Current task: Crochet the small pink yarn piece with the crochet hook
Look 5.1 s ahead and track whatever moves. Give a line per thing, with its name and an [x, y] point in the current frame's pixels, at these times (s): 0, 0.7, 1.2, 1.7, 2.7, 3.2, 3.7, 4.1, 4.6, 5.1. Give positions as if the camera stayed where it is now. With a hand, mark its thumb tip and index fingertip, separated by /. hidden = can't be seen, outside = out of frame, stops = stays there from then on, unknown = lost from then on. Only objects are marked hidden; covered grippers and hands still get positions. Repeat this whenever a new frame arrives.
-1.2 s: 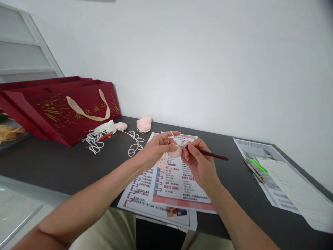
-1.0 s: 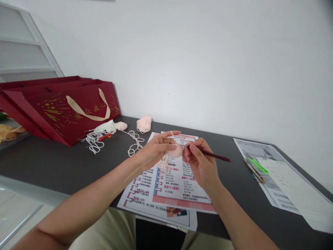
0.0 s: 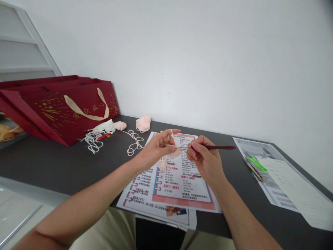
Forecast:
crochet hook with dark red handle: [207, 147] [209, 148] [201, 147] [203, 159] [208, 152] [210, 153] [201, 149] [200, 150] [209, 150] [253, 132]
small pink crocheted piece: [175, 151] [175, 154] [178, 152] [177, 154] [170, 152] [166, 157] [170, 156] [176, 155] [181, 150] [201, 129]
left hand: [179, 148]/[181, 131] [180, 150]/[184, 135] [182, 151]/[185, 136] [180, 151]/[182, 132] [171, 147]/[181, 136] [166, 149]/[181, 140] [174, 153]/[184, 139] [180, 153]/[186, 138] [186, 148]/[188, 132] [207, 120]/[202, 103]
right hand: [192, 143]/[198, 149] [192, 145]/[198, 150] [190, 144]/[195, 148] [184, 150]/[186, 154] [190, 147]/[193, 148] [192, 152]/[195, 151] [190, 146]/[194, 150] [187, 144]/[188, 150] [197, 143]/[196, 148] [230, 121]/[227, 127]

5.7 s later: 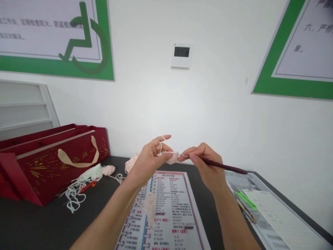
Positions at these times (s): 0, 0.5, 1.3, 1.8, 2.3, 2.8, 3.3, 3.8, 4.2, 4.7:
crochet hook with dark red handle: [210, 162] [204, 172] [194, 178] [203, 175] [210, 180] [196, 158] [198, 169] [207, 163] [208, 166] [206, 159]
small pink crocheted piece: [172, 158] [171, 153] [171, 155] [169, 153] [170, 156] [172, 160] [170, 161] [168, 168] [166, 173] [171, 163]
left hand: [175, 152]/[172, 136] [174, 150]/[170, 136] [176, 155]/[172, 139] [172, 150]/[167, 134] [174, 155]/[171, 153] [176, 157]/[174, 141] [173, 155]/[175, 143] [170, 162]/[176, 151] [169, 168]/[176, 158] [175, 160]/[176, 150]
right hand: [190, 154]/[191, 159] [183, 159]/[183, 162] [177, 164]/[177, 167] [181, 162]/[181, 164] [185, 168]/[186, 173] [183, 154]/[186, 160] [179, 161]/[179, 161] [189, 163]/[192, 163] [192, 170]/[195, 167] [190, 156]/[194, 160]

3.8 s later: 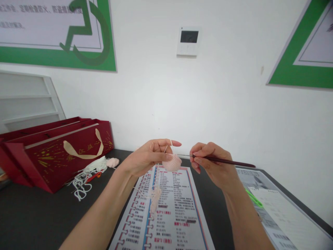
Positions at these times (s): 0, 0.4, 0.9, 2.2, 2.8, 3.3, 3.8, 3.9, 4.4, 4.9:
crochet hook with dark red handle: [216, 160] [218, 163] [215, 156] [197, 181] [211, 182] [207, 158] [206, 172] [211, 165] [219, 164] [217, 159]
small pink crocheted piece: [172, 163] [170, 169] [176, 158] [176, 155] [173, 149] [175, 155] [175, 156] [173, 155] [171, 165] [171, 168]
left hand: [175, 157]/[181, 145] [173, 163]/[182, 154] [180, 155]/[181, 145] [182, 154]/[182, 141] [176, 147]/[176, 149] [180, 152]/[181, 142] [179, 150]/[180, 139] [176, 150]/[178, 140] [173, 159]/[181, 149] [174, 165]/[178, 159]
right hand: [196, 159]/[199, 159] [199, 167]/[202, 164] [197, 151]/[201, 156] [180, 162]/[177, 166] [186, 162]/[187, 167] [189, 152]/[191, 156] [185, 159]/[186, 159] [189, 157]/[192, 157] [196, 162]/[200, 162] [200, 160]/[205, 162]

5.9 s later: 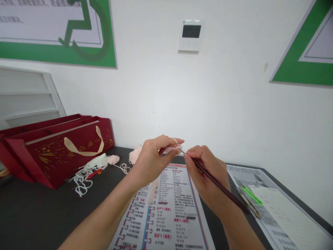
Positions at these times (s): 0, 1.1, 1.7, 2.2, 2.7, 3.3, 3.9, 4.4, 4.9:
crochet hook with dark red handle: [212, 179] [214, 167] [219, 156] [191, 179] [216, 160] [226, 162] [221, 155] [223, 167] [202, 174]
small pink crocheted piece: [175, 149] [172, 146] [172, 152] [178, 152] [172, 154] [172, 167] [177, 158] [176, 153] [178, 153]
left hand: [179, 150]/[183, 151] [177, 145]/[174, 148] [177, 150]/[179, 141] [183, 147]/[184, 135] [174, 149]/[178, 138] [175, 160]/[184, 153] [182, 155]/[185, 148] [182, 152]/[183, 143] [183, 150]/[184, 138]
right hand: [185, 157]/[187, 163] [190, 153]/[191, 156] [196, 149]/[202, 155] [179, 158]/[177, 157] [192, 154]/[195, 154] [203, 163]/[207, 162] [199, 151]/[205, 157] [194, 154]/[197, 161] [183, 159]/[181, 161]

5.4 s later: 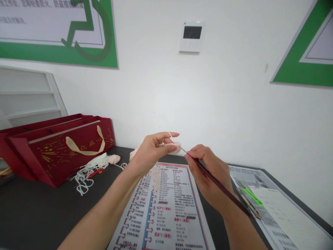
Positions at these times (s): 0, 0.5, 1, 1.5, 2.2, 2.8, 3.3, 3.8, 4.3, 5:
crochet hook with dark red handle: [212, 178] [230, 173] [191, 180] [219, 161] [224, 156] [224, 163] [204, 177] [197, 179] [226, 168] [212, 155]
small pink crocheted piece: [175, 148] [175, 153] [180, 151] [174, 154] [175, 164] [177, 155] [179, 151] [176, 148] [176, 152] [178, 155]
left hand: [180, 145]/[180, 139] [179, 151]/[181, 142] [185, 148]/[185, 135] [176, 150]/[181, 139] [180, 161]/[185, 153] [182, 152]/[184, 142] [185, 151]/[187, 140] [182, 145]/[182, 139] [182, 150]/[183, 141] [184, 151]/[186, 138]
right hand: [188, 158]/[189, 163] [198, 159]/[201, 165] [181, 158]/[179, 157] [195, 156]/[199, 155] [206, 155]/[211, 158] [196, 152]/[200, 159] [184, 159]/[183, 162] [182, 160]/[178, 164] [196, 156]/[199, 160] [194, 149]/[197, 154]

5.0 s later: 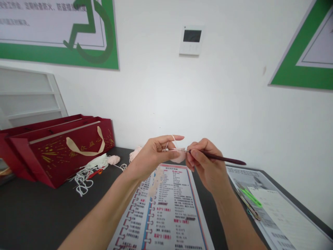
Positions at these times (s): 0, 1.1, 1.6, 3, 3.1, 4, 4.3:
crochet hook with dark red handle: [211, 156] [222, 163] [227, 165] [223, 171] [219, 178] [189, 178] [202, 187]
small pink crocheted piece: [178, 156] [174, 157] [172, 166] [177, 153] [176, 152] [177, 151] [174, 148]
left hand: [183, 152]/[185, 139] [179, 153]/[183, 141] [176, 161]/[185, 151] [183, 152]/[185, 147] [182, 150]/[184, 148] [183, 147]/[183, 137] [179, 144]/[180, 139]
right hand: [193, 150]/[196, 155] [198, 158]/[201, 158] [201, 164]/[206, 164] [194, 156]/[197, 163] [190, 159]/[193, 166] [180, 158]/[174, 160] [184, 163]/[185, 171]

